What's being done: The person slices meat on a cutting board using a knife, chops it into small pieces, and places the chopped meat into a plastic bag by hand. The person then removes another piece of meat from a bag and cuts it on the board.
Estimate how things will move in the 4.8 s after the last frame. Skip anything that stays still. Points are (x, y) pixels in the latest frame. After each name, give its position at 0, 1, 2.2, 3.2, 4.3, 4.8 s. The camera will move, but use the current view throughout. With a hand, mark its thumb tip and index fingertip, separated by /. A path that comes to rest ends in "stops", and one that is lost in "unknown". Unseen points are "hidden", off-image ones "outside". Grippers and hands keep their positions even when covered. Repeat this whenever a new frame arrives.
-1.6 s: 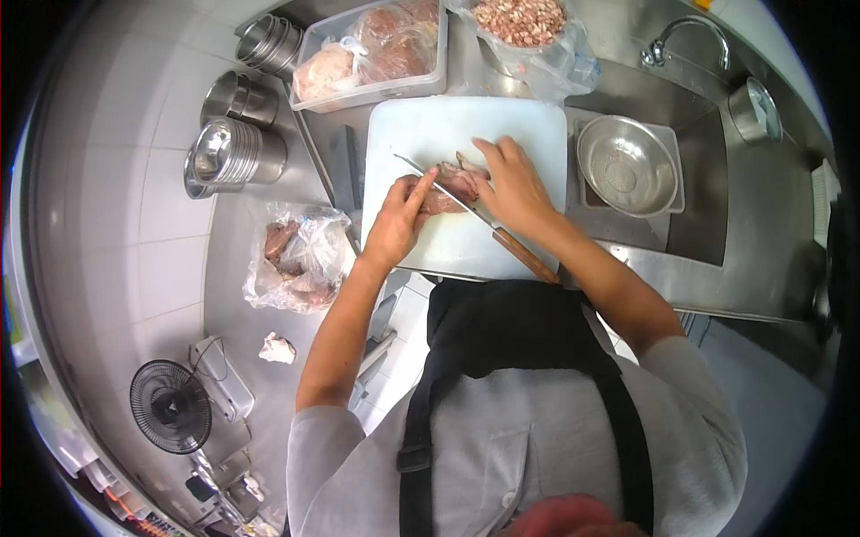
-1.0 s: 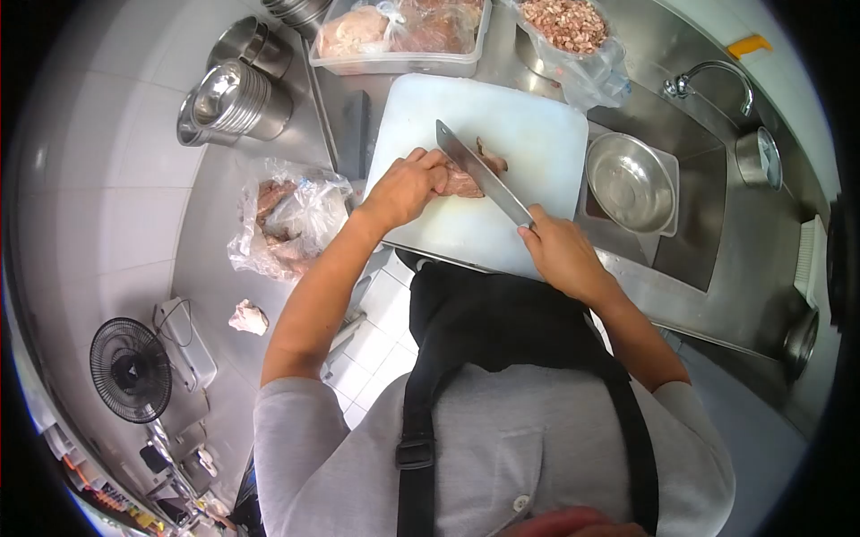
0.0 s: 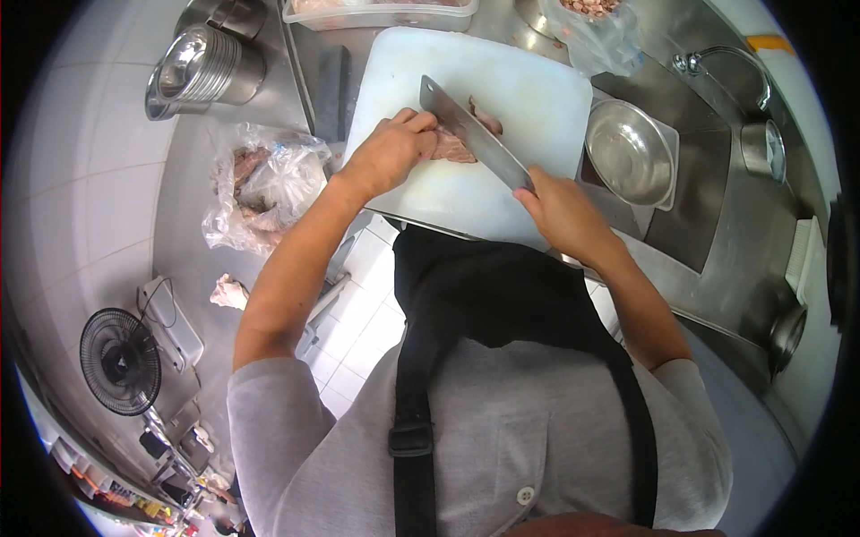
large knife with wooden handle: (484, 142) (444, 135) (473, 140) (444, 133) (469, 128) (471, 143)
right hand: (521, 193)/(538, 192) (482, 186)/(488, 179) (513, 186)/(518, 172) (488, 181)/(489, 175) (502, 177)/(505, 165) (514, 190)/(512, 174)

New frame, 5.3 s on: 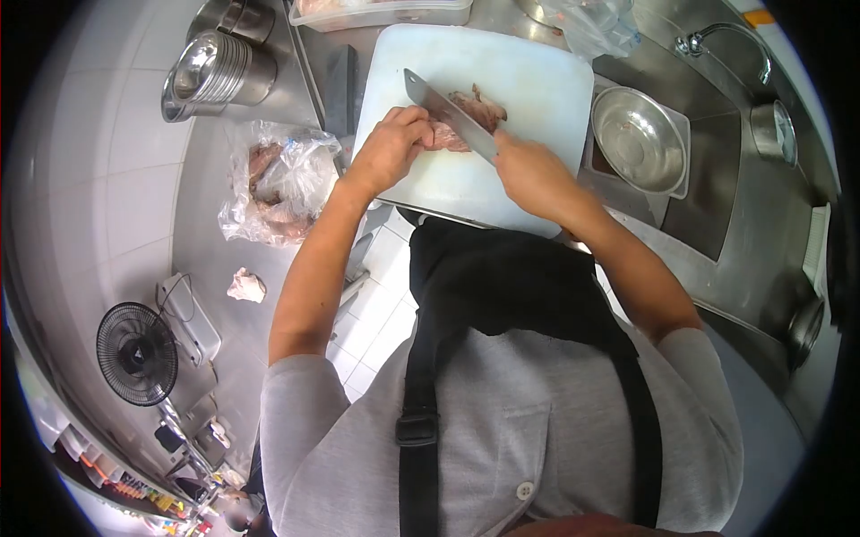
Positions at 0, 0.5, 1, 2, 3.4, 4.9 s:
large knife with wooden handle: (462, 122) (451, 121) (440, 132) (456, 119) (451, 122) (452, 138)
left hand: (418, 147)/(425, 141) (418, 146)/(424, 141) (410, 117)/(410, 106) (421, 148)/(424, 139) (413, 147)/(417, 144) (426, 104)/(418, 92)
right hand: (497, 158)/(505, 153) (485, 157)/(491, 150) (475, 170)/(476, 159) (509, 162)/(503, 150) (486, 156)/(495, 147) (494, 178)/(490, 164)

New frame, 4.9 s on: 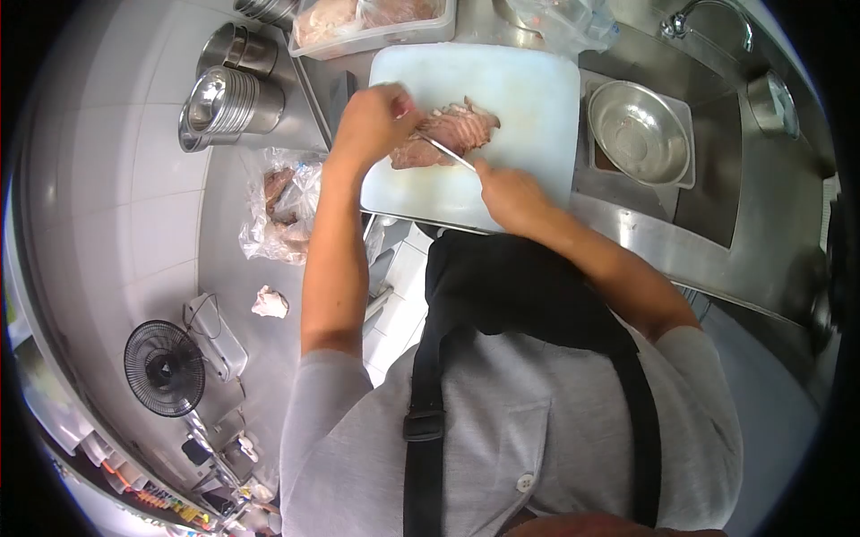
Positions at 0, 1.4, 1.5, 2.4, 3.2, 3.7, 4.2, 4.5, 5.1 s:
large knife with wooden handle: (446, 150) (435, 136) (441, 142) (430, 151) (442, 146) (435, 142) (426, 139) (422, 145) (420, 152)
left hand: (415, 122)/(407, 111) (406, 165)/(411, 161) (404, 164)/(410, 161) (407, 124)/(406, 107) (403, 166)/(406, 162) (404, 166)/(407, 163) (403, 169)/(408, 166) (401, 170)/(407, 165) (387, 149)/(383, 143)
right hand: (489, 185)/(484, 172) (469, 162)/(482, 160) (476, 166)/(489, 164) (469, 182)/(467, 173) (479, 175)/(486, 162) (473, 172)/(483, 166) (464, 174)/(470, 168) (470, 182)/(468, 173) (464, 189)/(465, 181)

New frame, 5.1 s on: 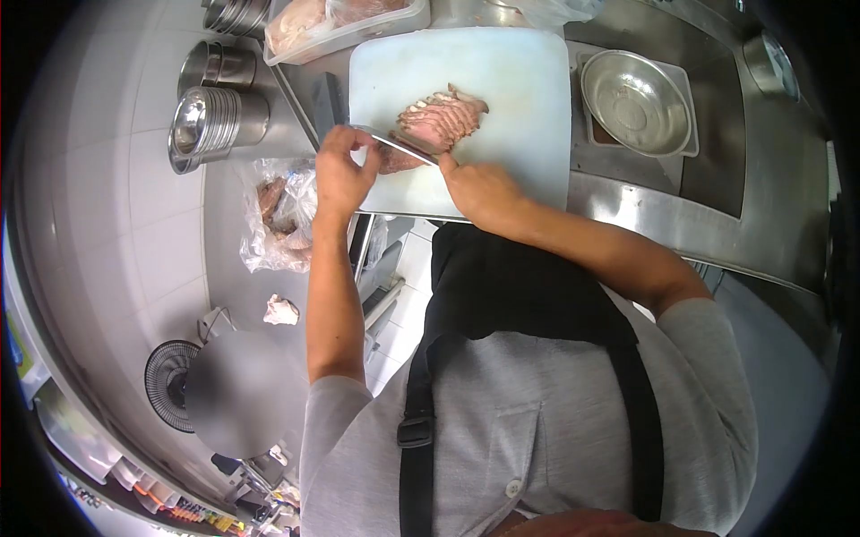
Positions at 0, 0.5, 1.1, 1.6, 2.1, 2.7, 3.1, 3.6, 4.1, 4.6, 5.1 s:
large knife with wooden handle: (407, 148) (418, 145) (414, 149) (425, 151) (437, 134) (428, 149) (422, 143) (410, 139) (406, 153) (417, 148) (421, 151)
left hand: (372, 149)/(368, 143) (413, 103)/(406, 91) (399, 169)/(389, 160) (415, 132)/(414, 115) (387, 144)/(381, 136) (395, 168)/(394, 162) (393, 168)/(394, 161) (391, 166)/(391, 162) (374, 162)/(375, 156) (389, 170)/(388, 161) (388, 170)/(389, 165)
right hand: (457, 181)/(458, 172) (465, 173)/(456, 157) (471, 185)/(468, 175) (474, 182)/(467, 167) (484, 169)/(485, 156) (476, 172)/(483, 163) (470, 164)/(480, 156) (451, 168)/(460, 161) (464, 182)/(462, 170) (471, 176)/(468, 164) (465, 174)/(473, 164)

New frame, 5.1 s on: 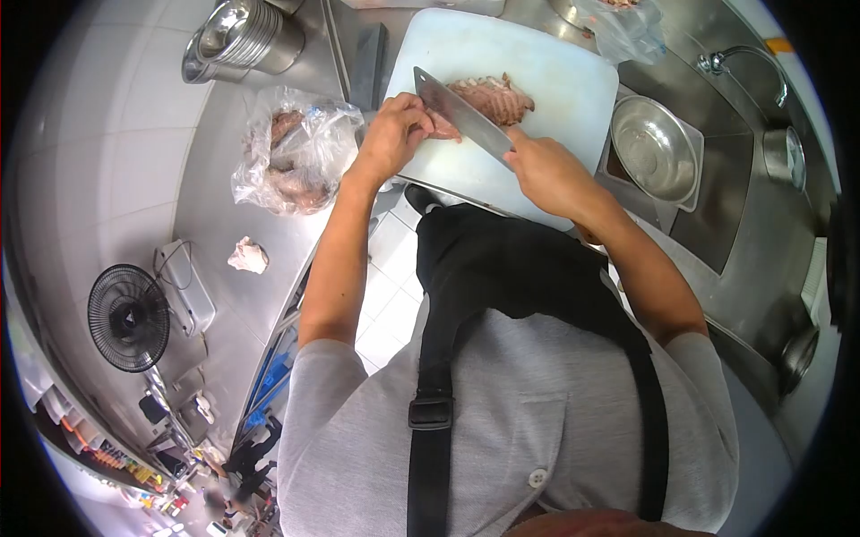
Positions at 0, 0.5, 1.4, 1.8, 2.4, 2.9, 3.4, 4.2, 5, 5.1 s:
large knife with wooden handle: (472, 122) (457, 114) (455, 133) (460, 124) (467, 127) (463, 123) (448, 116) (451, 125) (463, 121) (465, 120)
left hand: (423, 133)/(427, 127) (420, 134)/(426, 128) (443, 110)/(445, 94) (419, 109)/(418, 99) (419, 140)/(422, 133) (417, 139)/(422, 135) (423, 138)/(429, 132) (447, 92)/(441, 78) (427, 140)/(428, 129) (425, 139)/(427, 129)
right hand: (508, 156)/(516, 150) (488, 147)/(499, 143) (492, 165)/(493, 157) (499, 159)/(499, 149) (503, 162)/(509, 150) (496, 156)/(507, 151) (482, 153)/(487, 143) (487, 159)/(484, 145) (504, 152)/(510, 145) (502, 152)/(510, 144)

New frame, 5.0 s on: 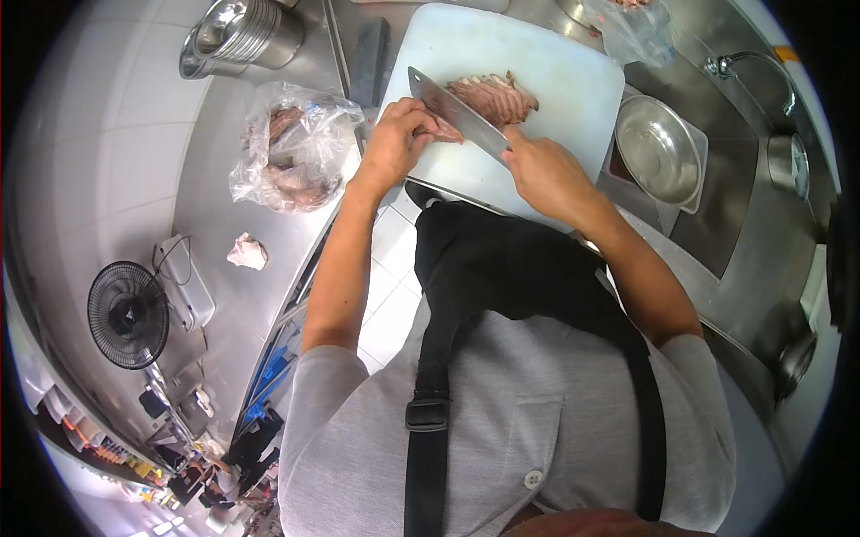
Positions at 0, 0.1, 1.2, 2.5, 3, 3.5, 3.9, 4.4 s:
large knife with wooden handle: (466, 121) (468, 121) (462, 118) (442, 132) (448, 128) (450, 118) (459, 121) (451, 119)
left hand: (429, 139)/(430, 128) (427, 138)/(429, 127) (426, 136)/(428, 128) (431, 115)/(431, 99) (437, 115)/(440, 95) (430, 136)/(430, 126) (422, 143)/(426, 136) (422, 139)/(423, 134)
right hand: (508, 154)/(514, 147) (506, 154)/(513, 145) (499, 151)/(510, 143) (476, 164)/(473, 151) (487, 162)/(480, 148) (498, 157)/(490, 148) (499, 156)/(507, 147) (489, 152)/(499, 143)

